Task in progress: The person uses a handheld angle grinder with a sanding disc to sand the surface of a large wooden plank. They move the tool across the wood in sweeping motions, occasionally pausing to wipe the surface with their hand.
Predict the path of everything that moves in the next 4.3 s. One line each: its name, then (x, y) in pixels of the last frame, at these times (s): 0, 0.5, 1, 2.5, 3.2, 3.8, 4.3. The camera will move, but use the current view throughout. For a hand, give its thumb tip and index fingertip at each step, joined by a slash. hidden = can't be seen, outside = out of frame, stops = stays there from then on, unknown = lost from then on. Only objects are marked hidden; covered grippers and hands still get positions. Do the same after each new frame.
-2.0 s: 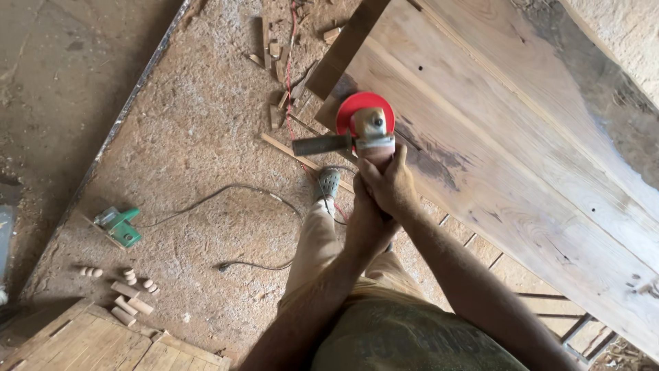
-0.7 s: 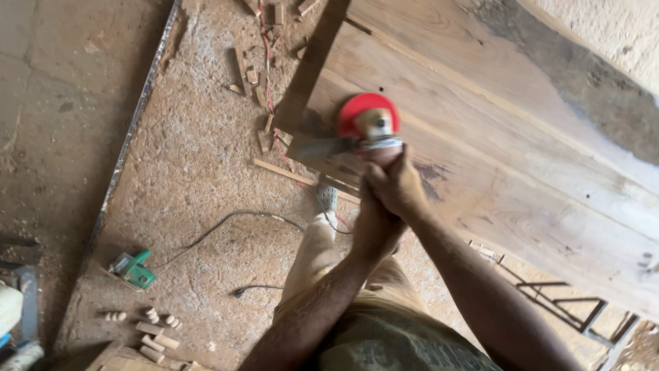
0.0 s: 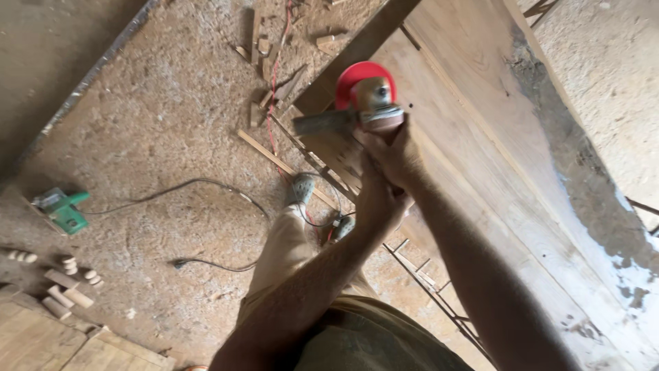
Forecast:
angle grinder with red sanding disc: (377, 110) (351, 117) (360, 113) (328, 148) (375, 108) (360, 115) (349, 136)
left hand: (410, 187)/(361, 150) (407, 181)/(362, 151) (403, 183)/(352, 152) (384, 204)/(327, 178) (412, 180)/(362, 150) (406, 178)/(354, 151) (399, 197)/(349, 166)
right hand: (366, 139)/(391, 114) (348, 152)/(371, 116) (351, 144)/(374, 108) (326, 177)/(347, 138) (366, 137)/(387, 114) (353, 145)/(375, 113) (345, 166)/(369, 131)

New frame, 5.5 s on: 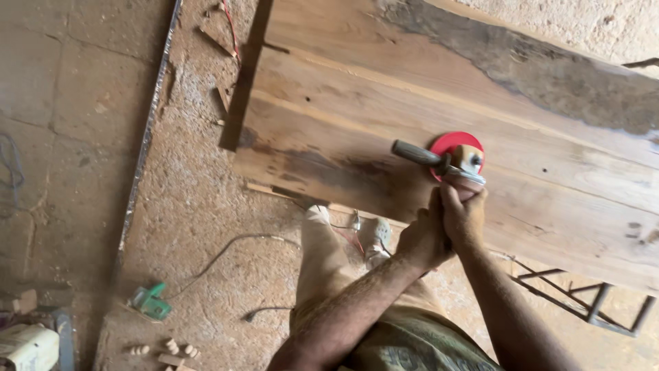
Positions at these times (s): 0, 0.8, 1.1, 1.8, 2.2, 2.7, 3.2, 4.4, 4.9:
angle grinder with red sanding disc: (462, 172) (301, 96) (359, 110) (350, 104) (347, 93) (428, 134) (319, 93) (513, 158) (354, 109)
left hand: (459, 236)/(431, 184) (344, 155)/(293, 119) (391, 171)/(347, 128) (365, 168)/(346, 131) (371, 156)/(334, 116) (417, 196)/(395, 150) (357, 155)/(320, 121) (490, 213)/(474, 163) (384, 178)/(345, 139)
right hand: (445, 183)/(470, 181) (295, 122)/(327, 106) (348, 137)/(379, 123) (338, 131)/(366, 121) (332, 119)/(364, 107) (409, 147)/(434, 147) (312, 123)/(346, 103) (490, 168)/(492, 163) (345, 136)/(374, 122)

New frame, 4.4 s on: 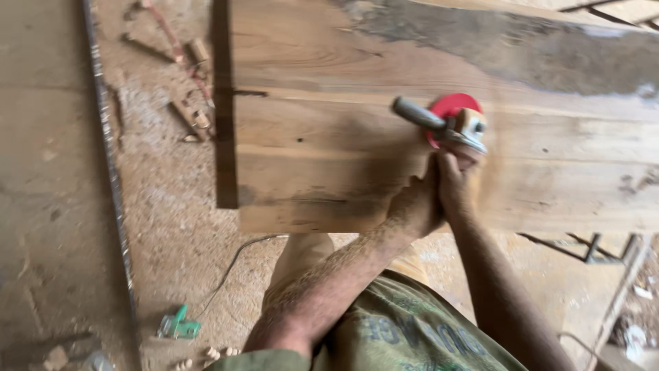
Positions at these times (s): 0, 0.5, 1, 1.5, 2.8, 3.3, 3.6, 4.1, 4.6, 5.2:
angle grinder with red sanding disc: (463, 138) (288, 118) (277, 99) (246, 98) (301, 119) (291, 119) (219, 132) outside (212, 105) (327, 121)
left hand: (448, 198)/(426, 149) (333, 187)/(284, 154) (318, 169)/(267, 135) (309, 151)/(262, 133) (337, 177)/(295, 152) (334, 175)/(305, 157) (290, 161)/(235, 160) (279, 58)/(217, 49) (293, 149)/(240, 136) (356, 190)/(310, 153)
right hand: (442, 152)/(444, 144) (285, 148)/(315, 124) (271, 128)/(305, 101) (262, 130)/(276, 90) (303, 147)/(330, 118) (296, 152)/(315, 124) (237, 161)/(244, 115) (234, 34)/outside (231, 140)/(241, 93) (326, 152)/(344, 134)

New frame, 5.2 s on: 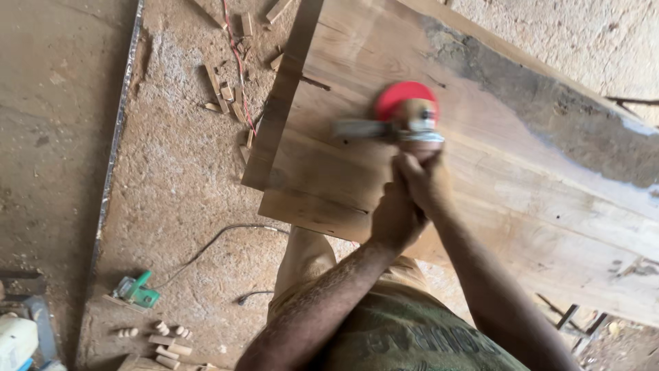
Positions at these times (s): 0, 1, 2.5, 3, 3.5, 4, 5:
angle grinder with red sanding disc: (417, 130) (402, 119) (469, 123) (405, 45) (383, 26) (361, 97) (427, 121)
left hand: (434, 197)/(397, 154) (429, 193)/(407, 152) (463, 190)/(443, 146) (423, 121)/(398, 86) (414, 103)/(369, 57) (405, 170)/(359, 128) (441, 194)/(416, 143)
right hand: (406, 158)/(420, 147) (388, 149)/(412, 136) (448, 140)/(447, 141) (385, 69)/(412, 66) (366, 56)/(397, 48) (352, 127)/(377, 105) (408, 142)/(429, 135)

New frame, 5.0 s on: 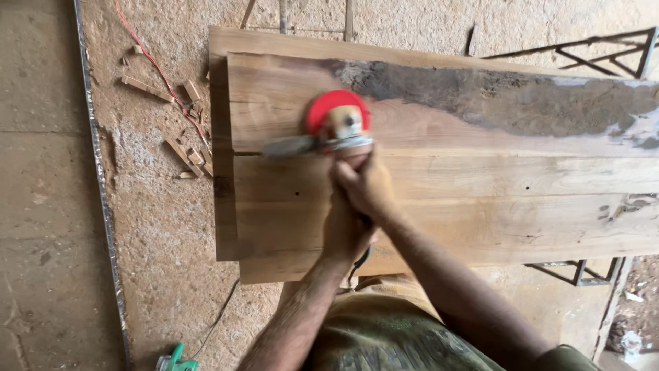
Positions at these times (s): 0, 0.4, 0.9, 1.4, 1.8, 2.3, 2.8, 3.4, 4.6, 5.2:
angle grinder with red sanding disc: (348, 137) (337, 116) (380, 130) (411, 111) (471, 128) (263, 142) (447, 122) (487, 152) (382, 153) (288, 131)
left hand: (382, 205)/(339, 165) (378, 182)/(353, 150) (405, 195)/(367, 159) (431, 178)/(404, 152) (464, 177)/(438, 150) (299, 190)/(301, 174) (458, 166)/(453, 164) (478, 211)/(458, 177) (398, 224)/(357, 180) (334, 191)/(291, 165)
right hand: (336, 163)/(361, 145) (335, 148)/(361, 128) (369, 162)/(373, 160) (400, 138)/(402, 138) (452, 143)/(460, 138) (269, 174)/(294, 138) (438, 143)/(452, 132) (471, 169)/(466, 165) (365, 175)/(391, 160) (284, 165)/(311, 143)

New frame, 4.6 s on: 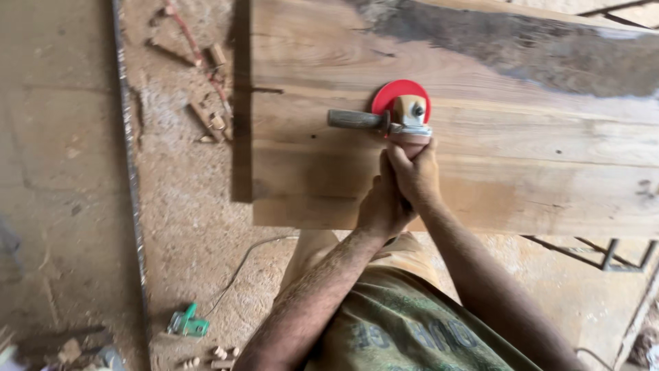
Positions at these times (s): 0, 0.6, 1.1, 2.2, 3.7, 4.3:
angle grinder with red sanding disc: (409, 125) (315, 93) (518, 113) (408, 154) (380, 167) (363, 141)
left hand: (419, 198)/(380, 150) (357, 160)/(314, 129) (520, 183)/(495, 136) (437, 223)/(401, 187) (419, 227)/(376, 194) (398, 208)/(347, 172)
right hand: (390, 146)/(417, 134) (307, 129)/(336, 109) (498, 133)/(504, 125) (398, 181)/(426, 158) (372, 191)/(401, 166) (357, 165)/(380, 143)

